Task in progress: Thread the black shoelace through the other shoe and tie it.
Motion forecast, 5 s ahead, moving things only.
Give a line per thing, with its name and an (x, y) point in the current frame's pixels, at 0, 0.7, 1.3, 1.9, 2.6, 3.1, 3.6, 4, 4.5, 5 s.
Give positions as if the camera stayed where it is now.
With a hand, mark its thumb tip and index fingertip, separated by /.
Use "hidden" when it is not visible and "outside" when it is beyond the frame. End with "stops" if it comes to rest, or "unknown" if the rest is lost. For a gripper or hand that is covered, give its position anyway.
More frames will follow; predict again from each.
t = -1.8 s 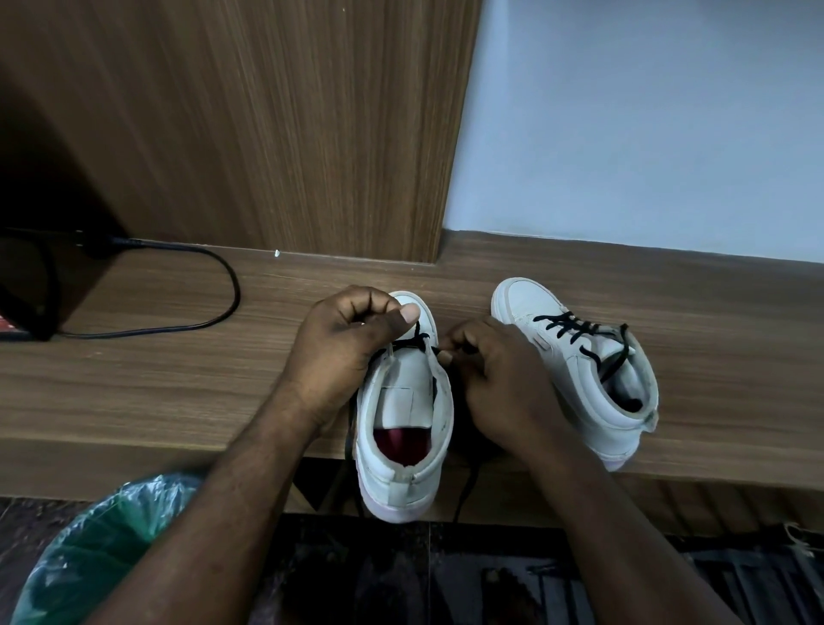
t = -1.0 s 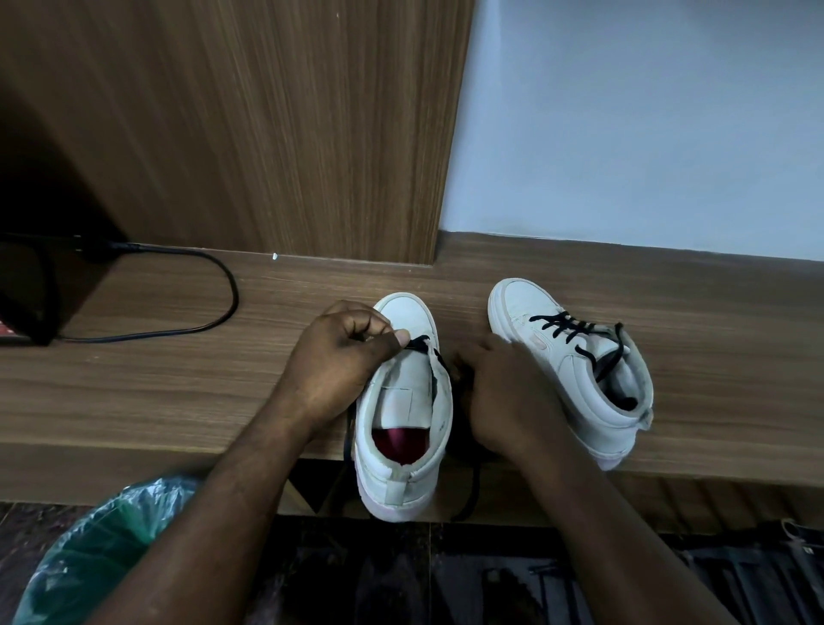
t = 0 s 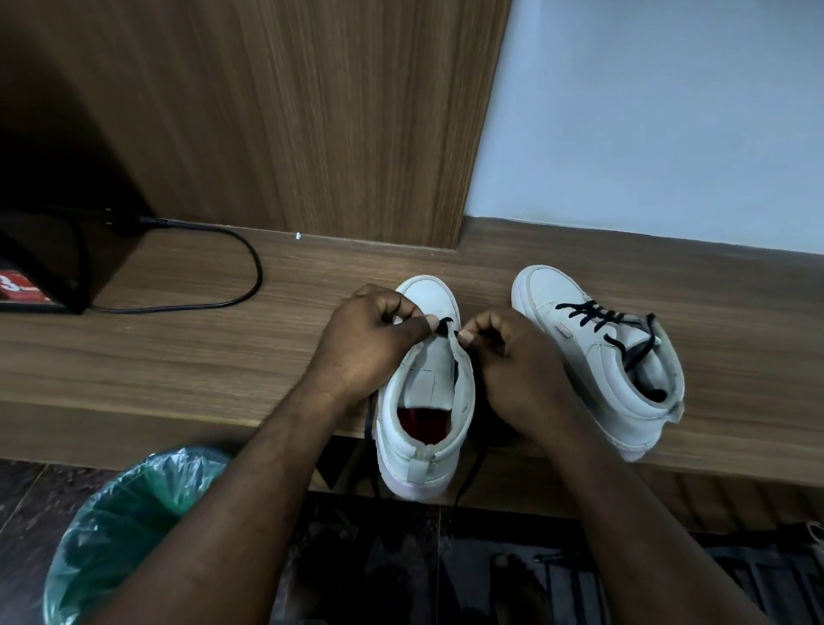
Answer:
white sneaker with red insole: (426, 389) (411, 396) (400, 404) (401, 412) (419, 402) (421, 406) (440, 405) (444, 417) (431, 412) (427, 405)
black shoelace: (444, 326) (431, 324) (422, 330) (419, 333) (428, 326) (427, 328) (443, 327) stops
left hand: (435, 314)/(423, 328) (409, 311)/(406, 316) (395, 321)/(378, 346) (386, 324)/(366, 330) (395, 325)/(386, 335) (404, 318)/(387, 316) (414, 394)/(425, 342) (427, 347)/(424, 334) (437, 373)/(430, 339) (414, 330)/(413, 322)
right hand: (463, 331)/(461, 340) (455, 326)/(457, 335) (449, 330)/(450, 356) (450, 333)/(447, 356) (463, 323)/(463, 342) (460, 330)/(454, 342) (456, 331)/(461, 362) (465, 331)/(465, 355) stops

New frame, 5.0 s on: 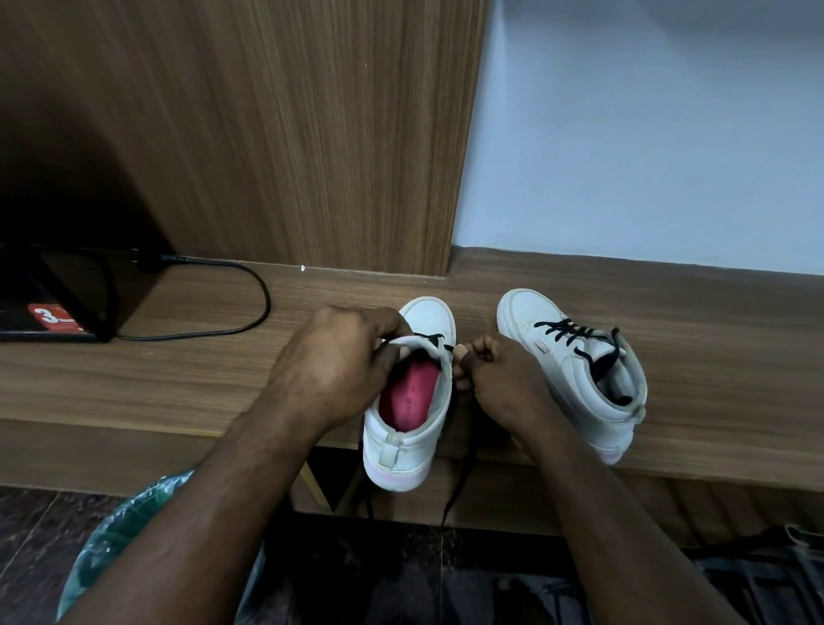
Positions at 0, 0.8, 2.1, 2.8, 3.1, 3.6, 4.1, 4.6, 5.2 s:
white sneaker with red insole: (411, 394) (418, 400) (426, 414) stops
black shoelace: (436, 340) (448, 351) (432, 344) (466, 324) (478, 286) (482, 282) (483, 286) (444, 289) (520, 287)
left hand: (408, 342)/(407, 336) (419, 375)/(433, 352) (412, 314)/(408, 332) (447, 312)/(461, 292) (465, 296)/(465, 292) (466, 299)/(473, 254) (459, 303)/(451, 250) (364, 306)/(356, 312) (490, 294)/(511, 261)
right hand: (458, 345)/(456, 362) (473, 335)/(469, 341) (473, 340)/(479, 364) (499, 291)/(480, 318) (520, 269)/(491, 292) (515, 281)/(498, 305) (516, 275)/(501, 301) (555, 268)/(534, 290) (568, 261)/(565, 266)

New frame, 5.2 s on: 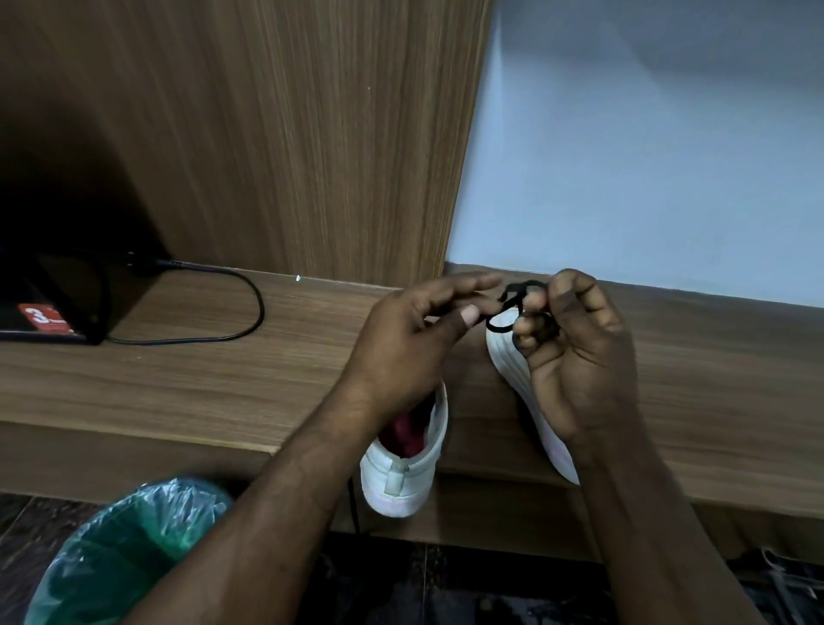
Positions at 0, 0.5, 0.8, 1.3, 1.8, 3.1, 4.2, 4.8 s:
white sneaker with red insole: (407, 428) (407, 428) (407, 428) (404, 418) stops
black shoelace: (506, 307) (439, 352) (460, 375) (453, 363) (401, 356) (364, 377) (374, 368) (382, 362)
left hand: (477, 313)/(498, 282) (397, 336)/(405, 332) (437, 347)/(463, 331) (408, 344)/(389, 356) (381, 350)/(366, 379) (364, 353)/(373, 367) (361, 367)/(353, 380) (377, 362)/(372, 373)
right hand: (552, 284)/(549, 289) (487, 320)/(497, 282) (488, 314)/(474, 303) (485, 326)/(468, 329) (405, 344)/(400, 344) (382, 363)/(392, 349) (396, 349)/(395, 349) (392, 358)/(391, 350)

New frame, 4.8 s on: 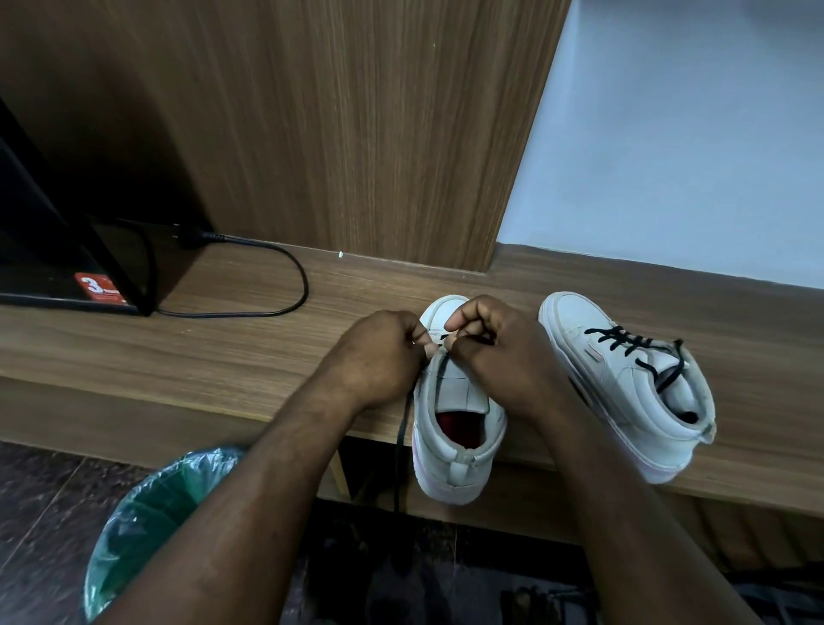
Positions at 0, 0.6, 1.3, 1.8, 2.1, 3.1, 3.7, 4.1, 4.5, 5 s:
left hand: (433, 343)/(428, 355) (430, 348)/(425, 351) (422, 353)/(425, 357) (383, 379)/(376, 384) (433, 345)/(429, 352) (387, 374)/(378, 376) (409, 361)/(396, 366) (389, 398)/(381, 391) (427, 356)/(417, 359) (429, 356)/(420, 360)
right hand: (450, 340)/(450, 332) (454, 346)/(445, 336) (456, 349)/(446, 335) (449, 331)/(449, 342) (456, 326)/(452, 328) (491, 301)/(477, 297) (449, 356)/(445, 318) (465, 352)/(451, 326) (465, 359)/(451, 336) (474, 357)/(470, 337)

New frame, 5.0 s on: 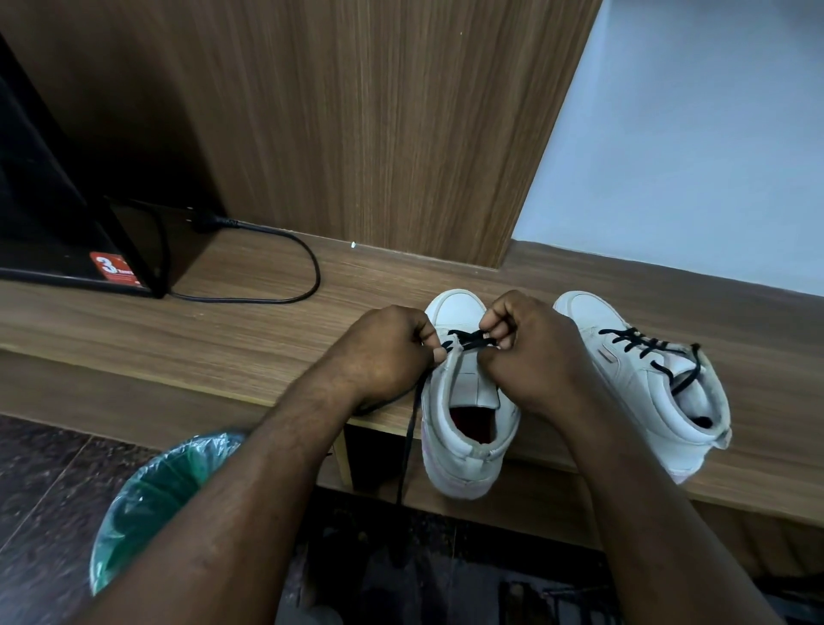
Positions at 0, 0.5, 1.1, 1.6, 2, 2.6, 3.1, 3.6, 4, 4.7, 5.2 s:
white sneaker with red insole: (467, 396) (465, 397) (474, 391) (471, 392) (493, 393) stops
black shoelace: (467, 339) (460, 340) (476, 335) (473, 336) (468, 336) (504, 330) (541, 313) (532, 316) (507, 321) (504, 311) (499, 326)
left hand: (443, 350)/(434, 354) (430, 343)/(418, 352) (445, 329)/(438, 328) (433, 317)/(434, 323) (463, 280)/(464, 268) (463, 269)/(466, 249) (523, 292)/(533, 286) (499, 299)/(493, 325) (448, 299)/(447, 310) (464, 303)/(455, 312) (434, 293)/(437, 298)
right hand: (488, 353)/(485, 333) (479, 353)/(483, 339) (506, 357)/(498, 332) (502, 349)/(495, 324) (482, 327)/(480, 311) (612, 300)/(611, 302) (610, 302)/(587, 291) (600, 309)/(583, 301) (595, 311)/(587, 310) (569, 310)/(551, 308) (565, 313)/(566, 319)

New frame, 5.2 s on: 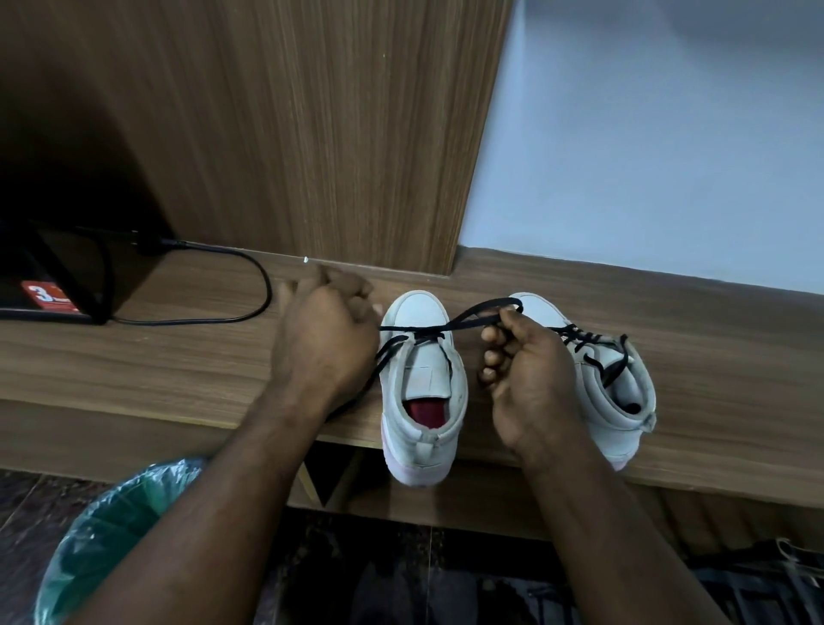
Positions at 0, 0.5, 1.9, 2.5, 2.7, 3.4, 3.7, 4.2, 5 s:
black shoelace: (435, 330) (457, 299) (422, 327) (424, 329) (438, 336) (305, 395) stops
left hand: (371, 302)/(376, 306) (457, 318)/(456, 311) (393, 302)/(401, 285) (414, 306)/(415, 318) (431, 318)/(420, 334) (423, 319)/(412, 354) (428, 322)/(421, 355) (432, 319)/(424, 353) (438, 322)/(419, 360)
right hand: (496, 313)/(494, 318) (464, 307)/(458, 308) (455, 311)/(475, 318) (425, 334)/(440, 329) (443, 344)/(443, 347) (459, 348)/(452, 344) (458, 347)/(452, 340) (458, 344)/(451, 343) (447, 345)/(438, 345)

